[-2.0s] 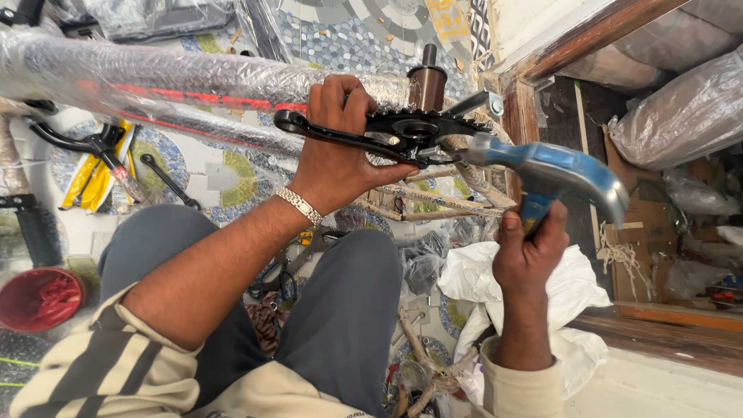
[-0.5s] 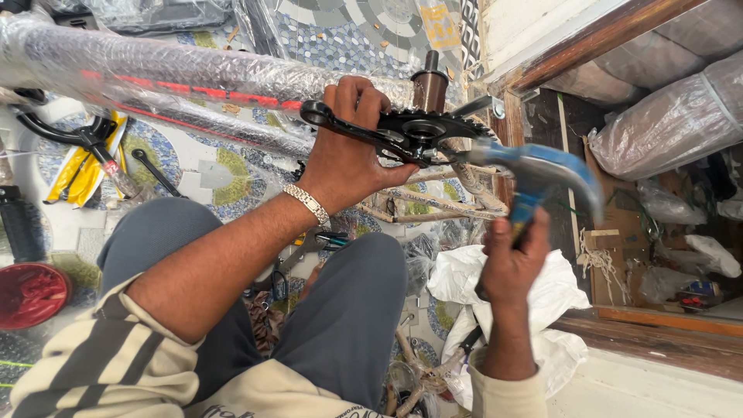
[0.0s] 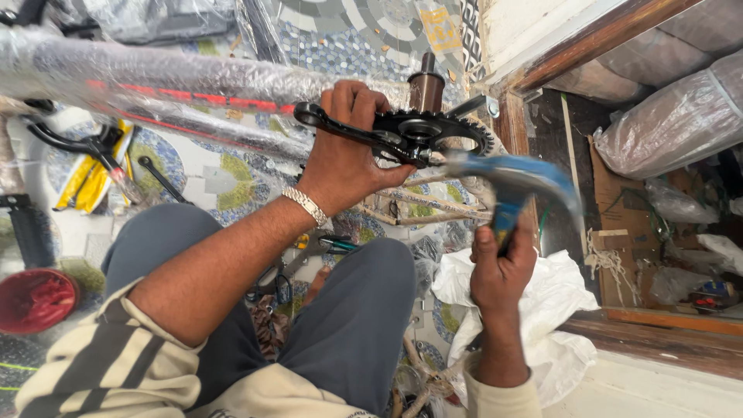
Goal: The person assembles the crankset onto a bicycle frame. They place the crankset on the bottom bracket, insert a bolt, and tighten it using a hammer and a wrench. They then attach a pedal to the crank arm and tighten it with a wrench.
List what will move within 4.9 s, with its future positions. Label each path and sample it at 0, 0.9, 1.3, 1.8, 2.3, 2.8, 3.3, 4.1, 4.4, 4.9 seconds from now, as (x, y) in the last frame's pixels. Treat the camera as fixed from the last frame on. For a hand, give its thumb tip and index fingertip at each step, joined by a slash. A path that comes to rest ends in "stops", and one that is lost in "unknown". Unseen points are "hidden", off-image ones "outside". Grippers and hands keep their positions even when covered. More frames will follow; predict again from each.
blue claw hammer: (509, 209) (499, 194) (487, 298) (500, 250) (484, 222) (482, 206) (485, 193) (505, 191) (614, 188) (503, 209)
left hand: (408, 167)/(379, 109) (408, 166)/(381, 105) (346, 111)/(351, 75) (341, 76)/(363, 114) (377, 84)/(369, 122) (371, 87)/(367, 122) (361, 74)/(362, 112) (374, 80)/(368, 113) (363, 73)/(363, 111) (359, 64)/(365, 106)
right hand: (481, 225)/(500, 200) (484, 214)/(507, 188) (494, 296)/(476, 296) (494, 269)/(482, 243) (481, 241)/(461, 223) (481, 233)/(469, 225) (518, 219)/(508, 211) (491, 212)/(477, 208) (555, 221)/(544, 222) (491, 231)/(482, 223)

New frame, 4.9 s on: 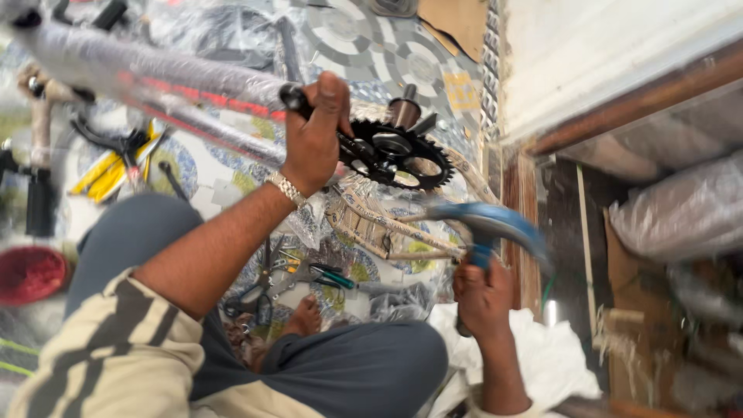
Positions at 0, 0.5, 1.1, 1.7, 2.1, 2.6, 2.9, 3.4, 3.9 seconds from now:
blue claw hammer: (482, 250) (450, 215) (558, 253) (430, 202) (595, 246) hidden hidden hidden hidden
black crankset (chainring with crank arm): (390, 153) (375, 150) (376, 156) (384, 145) (386, 152) (381, 145) (385, 144) (385, 144) (366, 143)
left hand: (334, 83)/(345, 126) (309, 81)/(324, 123) (293, 83)/(312, 129) (304, 70)/(321, 117) (300, 77)/(317, 123) (310, 66)/(308, 61) (275, 108)/(267, 93) (294, 98)/(283, 82) (313, 142)/(278, 89)
right hand: (465, 269)/(461, 263) (438, 234)/(435, 236) (505, 261)/(504, 251) (431, 232)/(430, 237) (509, 252)/(509, 238) (410, 324)/(404, 332) (387, 343)/(384, 347) (427, 206)/(435, 184) (392, 87)/(396, 93)

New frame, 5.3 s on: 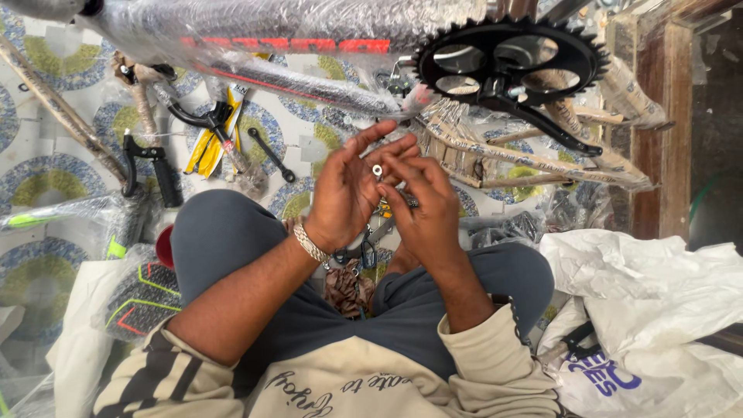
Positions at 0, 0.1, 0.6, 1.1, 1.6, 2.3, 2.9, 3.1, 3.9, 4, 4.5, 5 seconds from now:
small silver nut: hidden hidden hidden (532, 86) (524, 84) (530, 94) (522, 94) (526, 93) (519, 100) (520, 102) (540, 98) (510, 98)
small silver washer: (377, 171) (382, 173) hidden hidden hidden (507, 95) (505, 96) (507, 92) (504, 96) (503, 97) hidden hidden
left hand: (350, 138)/(390, 124) (353, 140)/(391, 125) (390, 176)/(426, 128) (476, 132)/(484, 97) (497, 100)/(508, 82) (498, 106)/(508, 79) (495, 96)/(500, 87) (502, 88)/(506, 78) (496, 107)/(504, 86) (496, 108)/(503, 86) (499, 111)/(506, 85) (493, 113)/(500, 89)
right hand: (384, 190)/(391, 164) (381, 186)/(385, 161) (410, 181)/(416, 168) (526, 94)/(540, 87) (518, 93)/(528, 88) (524, 101)/(536, 92) (515, 103)/(532, 92) (517, 102)/(533, 92) (511, 109)/(528, 97) (511, 113)/(529, 102) (528, 110)/(542, 96) (502, 110)/(519, 90)

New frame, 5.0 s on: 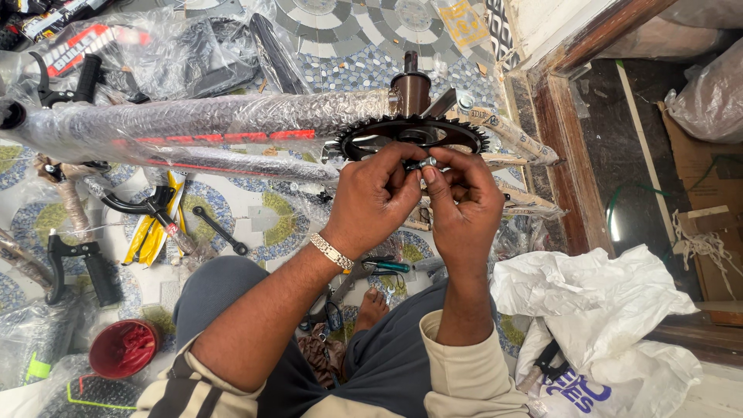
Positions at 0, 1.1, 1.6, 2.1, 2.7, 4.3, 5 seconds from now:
left hand: (418, 176)/(420, 156) (411, 181)/(417, 149) (405, 181)/(411, 143) (400, 182)/(407, 144) (397, 183)/(404, 144) unknown
right hand: (426, 172)/(436, 154) (467, 207)/(443, 174) (480, 221)/(434, 174) (465, 225)/(427, 185) (468, 227)/(435, 192) (510, 348)/(502, 346) (342, 401)/(359, 391)

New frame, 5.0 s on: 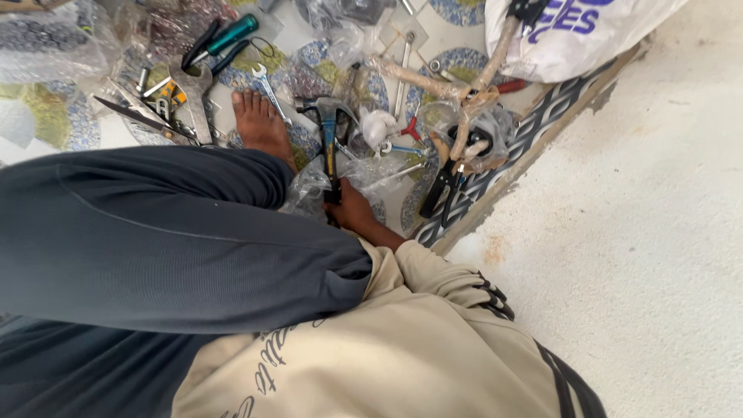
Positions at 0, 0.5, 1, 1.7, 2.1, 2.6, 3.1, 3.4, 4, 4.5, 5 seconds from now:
blue and silver open-end wrench: (402, 150) (402, 150) (407, 151) (379, 37) outside outside outside outside outside outside outside
left hand: (207, 60)/(232, 50) (209, 61)/(230, 54) (200, 63)/(218, 38) unknown
right hand: (320, 203)/(334, 180) (370, 149)/(381, 145) (368, 145)/(379, 143) (388, 78)/(378, 64) outside outside outside outside outside outside outside

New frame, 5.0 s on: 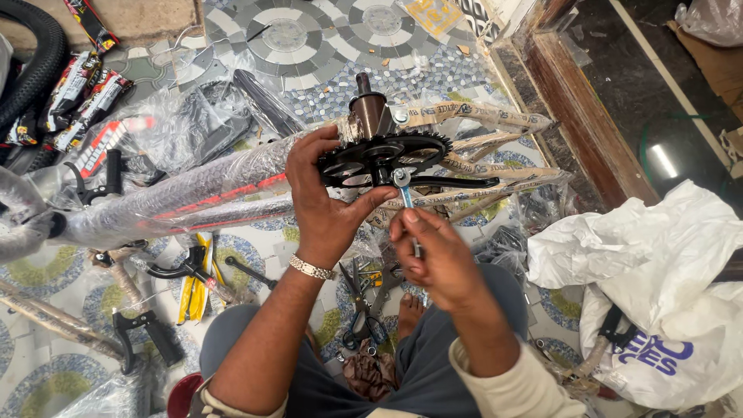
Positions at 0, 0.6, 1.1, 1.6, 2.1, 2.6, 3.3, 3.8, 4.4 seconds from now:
blue and silver open-end wrench: (409, 207) (404, 207) (402, 222) (407, 198) (408, 202) (409, 188) (401, 190) (420, 178) (407, 204)
left hand: (401, 197)/(333, 140) (377, 179)/(335, 154) (384, 192)/(323, 148) (383, 190)/(325, 150) (382, 185)/(323, 146) (382, 189)/(325, 147) stops
right hand: (412, 210)/(397, 234) (405, 205)/(395, 226) (409, 219)/(390, 253) (413, 194)/(415, 226) (411, 205)/(404, 236) (417, 182)/(427, 215) (411, 192)/(404, 221) (423, 182)/(421, 215) (410, 198)/(398, 218)

